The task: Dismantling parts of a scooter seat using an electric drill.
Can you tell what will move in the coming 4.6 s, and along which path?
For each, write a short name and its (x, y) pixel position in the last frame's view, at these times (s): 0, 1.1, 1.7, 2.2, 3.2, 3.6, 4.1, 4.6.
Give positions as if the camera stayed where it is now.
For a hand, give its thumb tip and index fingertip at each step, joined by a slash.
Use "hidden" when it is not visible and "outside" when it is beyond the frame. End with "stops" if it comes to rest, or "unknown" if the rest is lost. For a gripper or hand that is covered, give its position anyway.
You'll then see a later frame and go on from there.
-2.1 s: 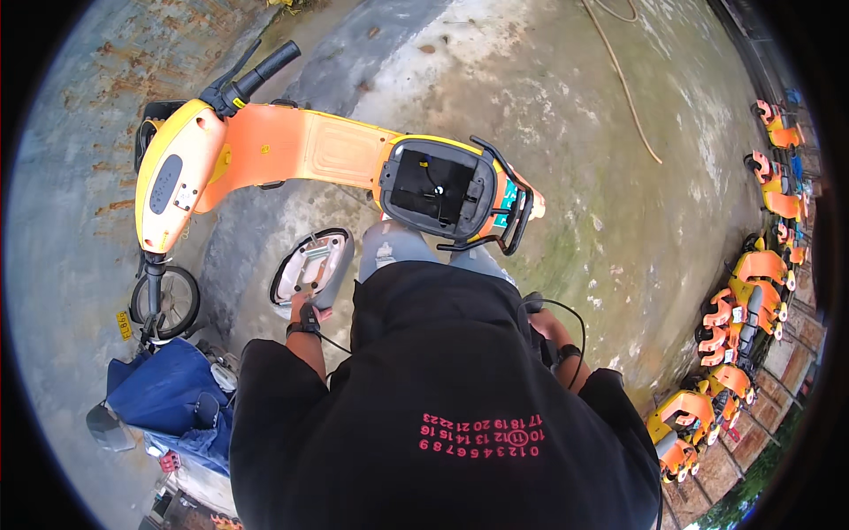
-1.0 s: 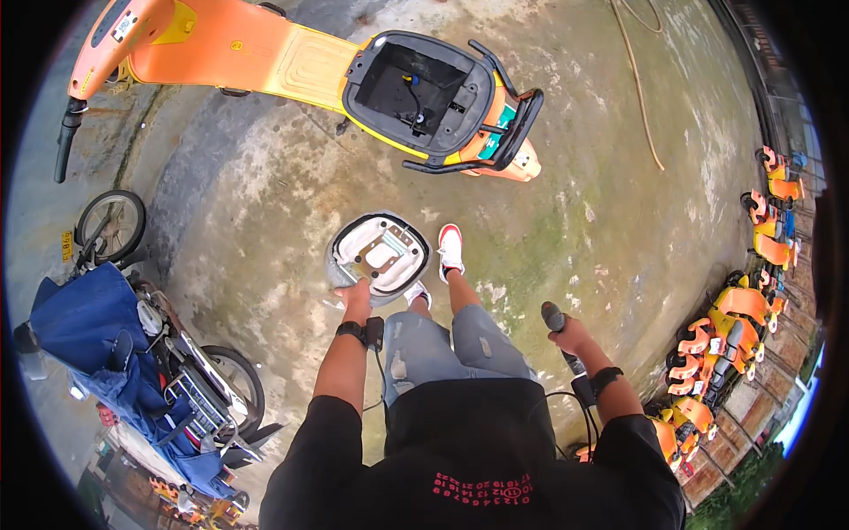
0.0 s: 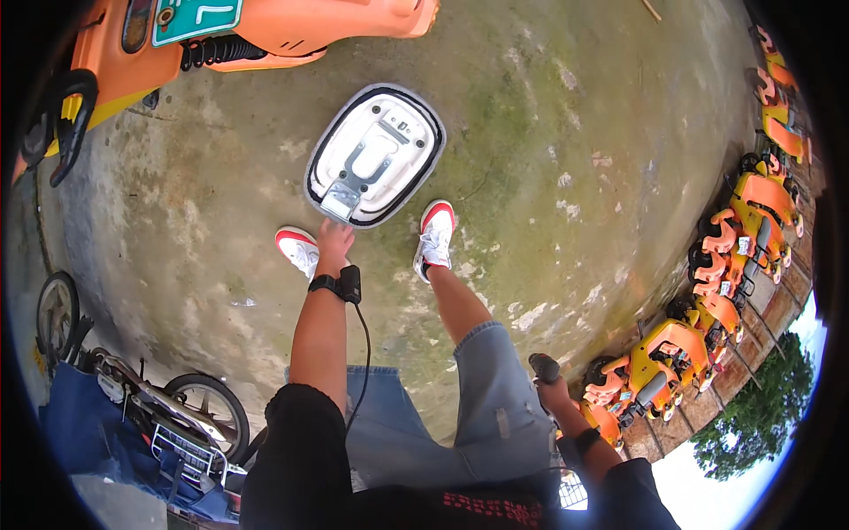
cordless electric drill: (545, 371) outside hidden (53, 292) (35, 214) hidden hidden hidden
black plastic storage bin: hidden hidden hidden (84, 53) (119, 51) (105, 57) hidden hidden
right hand: (535, 386)/(538, 386) outside/(633, 471) unknown

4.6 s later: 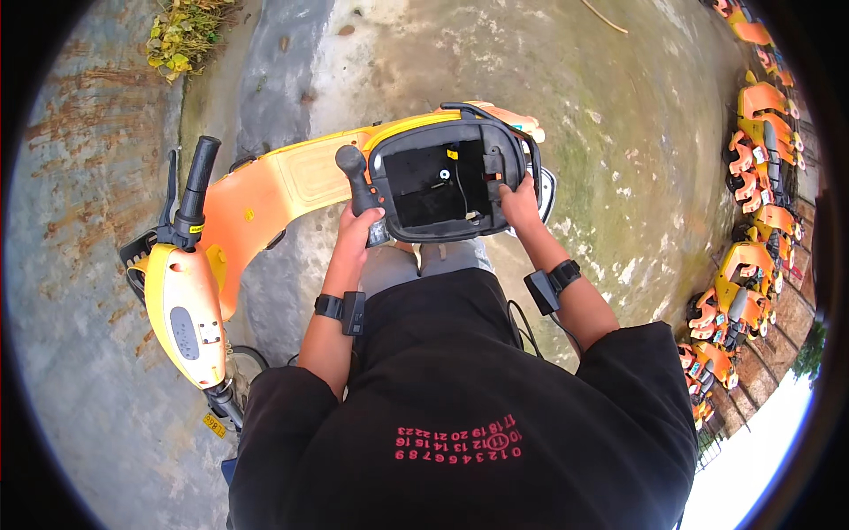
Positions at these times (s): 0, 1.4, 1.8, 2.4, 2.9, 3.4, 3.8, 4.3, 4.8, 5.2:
cordless electric drill: (359, 188) (307, 199) (312, 191) (301, 176) (296, 182) (286, 180) (281, 174) (281, 176) (292, 212) (351, 193)
black plastic storage bin: (446, 180) (427, 186) (415, 193) (408, 191) (410, 195) (409, 192) (408, 195) (409, 189) (461, 250) (564, 327)
left hand: (380, 211)/(377, 195) (333, 221)/(322, 190) (342, 237)/(325, 195) (337, 207)/(320, 191) (338, 206)/(315, 191) (331, 198)/(311, 189) (321, 186)/(308, 180) (314, 191)/(303, 182) (335, 248)/(315, 215) (383, 246)/(381, 194)
right hand: (503, 185)/(530, 173) (509, 189)/(528, 165) (503, 195)/(529, 162) (446, 237)/(426, 214) (454, 247)/(437, 224) (450, 252)/(446, 237) (484, 215)/(488, 195) (487, 208)/(478, 182) (551, 288)/(547, 255) (603, 368)/(606, 336)

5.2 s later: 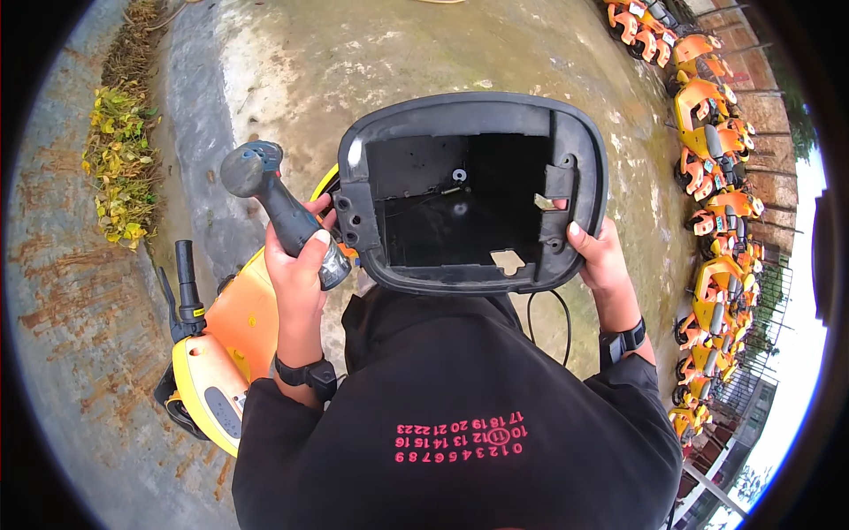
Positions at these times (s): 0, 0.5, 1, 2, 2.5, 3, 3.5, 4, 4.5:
cordless electric drill: (283, 209) (318, 201) (383, 216) (358, 209) (376, 193) (363, 185) (359, 183) (363, 194) (357, 194)
black plastic storage bin: (471, 193) (595, 217) (576, 254) (569, 283) (582, 288) (569, 290) (572, 296) (567, 291) (567, 288)
left hand: (320, 232)/(305, 203) (340, 223)/(328, 214) (398, 252)/(383, 233) (360, 245)/(349, 216) (369, 216)/(366, 190) (361, 202)/(354, 186) (359, 188)/(358, 188) (368, 170)/(362, 170) (369, 181)/(366, 186)
right hand: (571, 225)/(557, 204) (629, 251)/(626, 242) (599, 268)/(599, 274) (585, 304)/(582, 302) (590, 315)/(585, 316) (567, 314)/(568, 314) stops

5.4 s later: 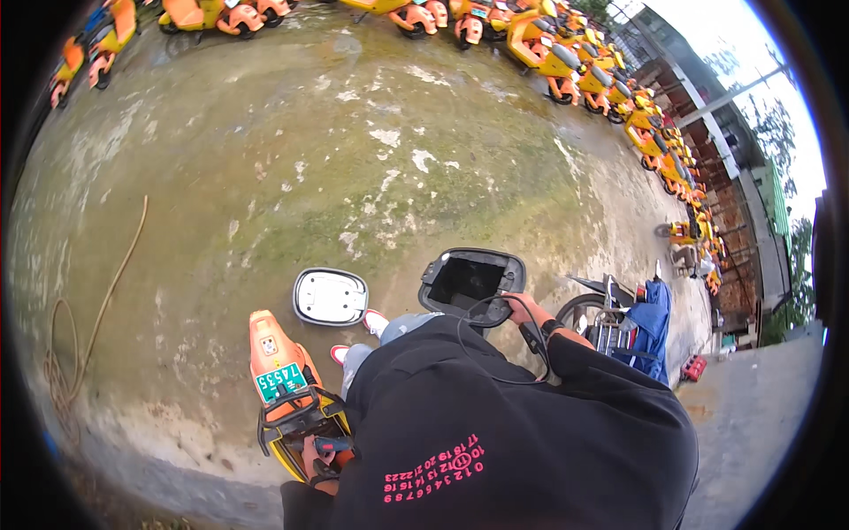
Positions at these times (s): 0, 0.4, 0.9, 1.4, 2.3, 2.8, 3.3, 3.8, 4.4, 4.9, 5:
cordless electric drill: (332, 456) (334, 439) (341, 436) (344, 432) (339, 449) (335, 442) (335, 442) (335, 442) (335, 442) hidden hidden
black plastic storage bin: (471, 285) (466, 269) (465, 250) (461, 251) (430, 267) (410, 277) (399, 284) (404, 282) (395, 291) stops
left hand: (309, 434)/(314, 435) (316, 435)/(325, 439) (313, 435)/(323, 436) (316, 430)/(324, 429) (310, 447)/(313, 452) (366, 367)/(368, 371) (404, 304)/(397, 320) (406, 300)/(398, 312) (406, 316)/(402, 324) stops
right hand: (502, 295)/(499, 297) (506, 277)/(501, 277) (500, 251)/(496, 256) (502, 243)/(501, 249) (474, 261)/(474, 263) (438, 273)/(439, 275) (425, 280)/(424, 285) (426, 276)/(426, 280) (416, 292)/(419, 293) (420, 247)/(424, 254) (413, 251)/(414, 258)

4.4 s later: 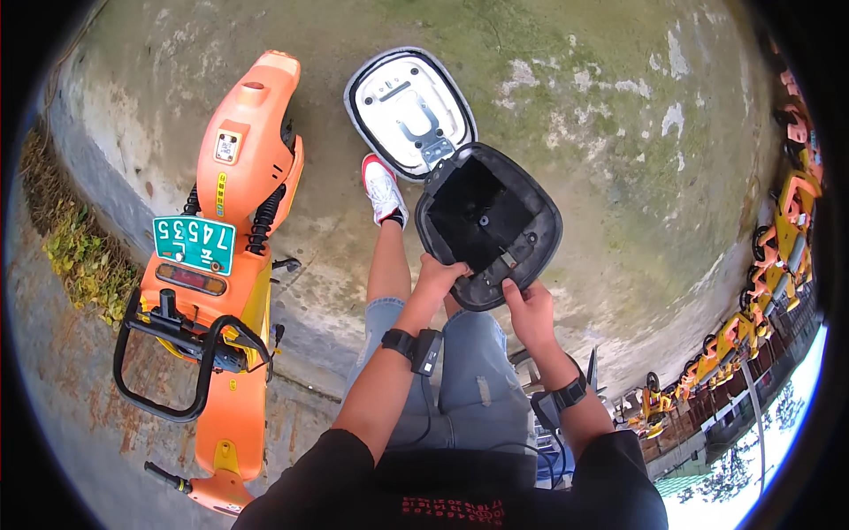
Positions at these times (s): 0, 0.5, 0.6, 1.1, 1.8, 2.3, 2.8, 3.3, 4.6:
black plastic storage bin: (488, 225) (484, 231) (488, 231) (467, 219) (467, 204) (465, 184) (462, 184) (449, 165) (444, 175)
left hand: (460, 264)/(445, 258) (459, 274)/(439, 267) (467, 272)/(441, 265) (439, 262)/(430, 254) (413, 196)/(413, 206) (389, 175)/(390, 177) (381, 169)/(385, 173) (370, 140)/(383, 145) (361, 141)/(374, 145)
right hand: (509, 287)/(509, 283) (586, 234)/(574, 232) (578, 236)/(563, 230) (565, 223)/(560, 215) (547, 224)/(539, 230) (552, 201)/(545, 201) (548, 204)/(540, 208) (539, 182)/(539, 208) (533, 196)/(535, 223)

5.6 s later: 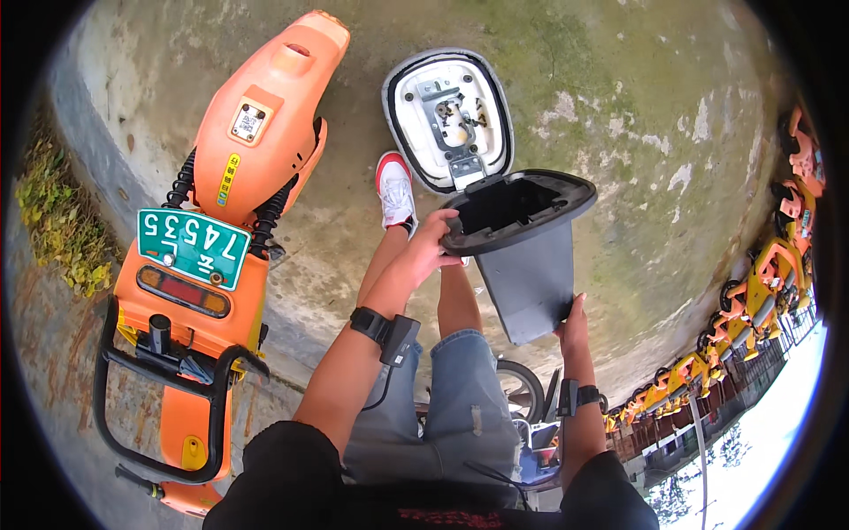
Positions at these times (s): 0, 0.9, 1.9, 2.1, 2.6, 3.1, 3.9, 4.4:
black plastic storage bin: (520, 245) (533, 304) (540, 307) (539, 305) (544, 308) (557, 312) (545, 300) (560, 247)
left hand: (445, 223)/(459, 214) (481, 360)/(488, 333) (494, 351)/(503, 325) (486, 352)/(495, 331) (493, 355)/(502, 341) (500, 356)/(511, 342) (496, 339)/(509, 327) (490, 318)/(493, 275)
right hand: (581, 291)/(562, 292) (582, 321)/(572, 311) (514, 255)/(513, 251) (488, 276)/(486, 269) (504, 278)/(504, 269) (521, 267)/(517, 261) (581, 322)/(586, 310) (587, 281)/(577, 278)

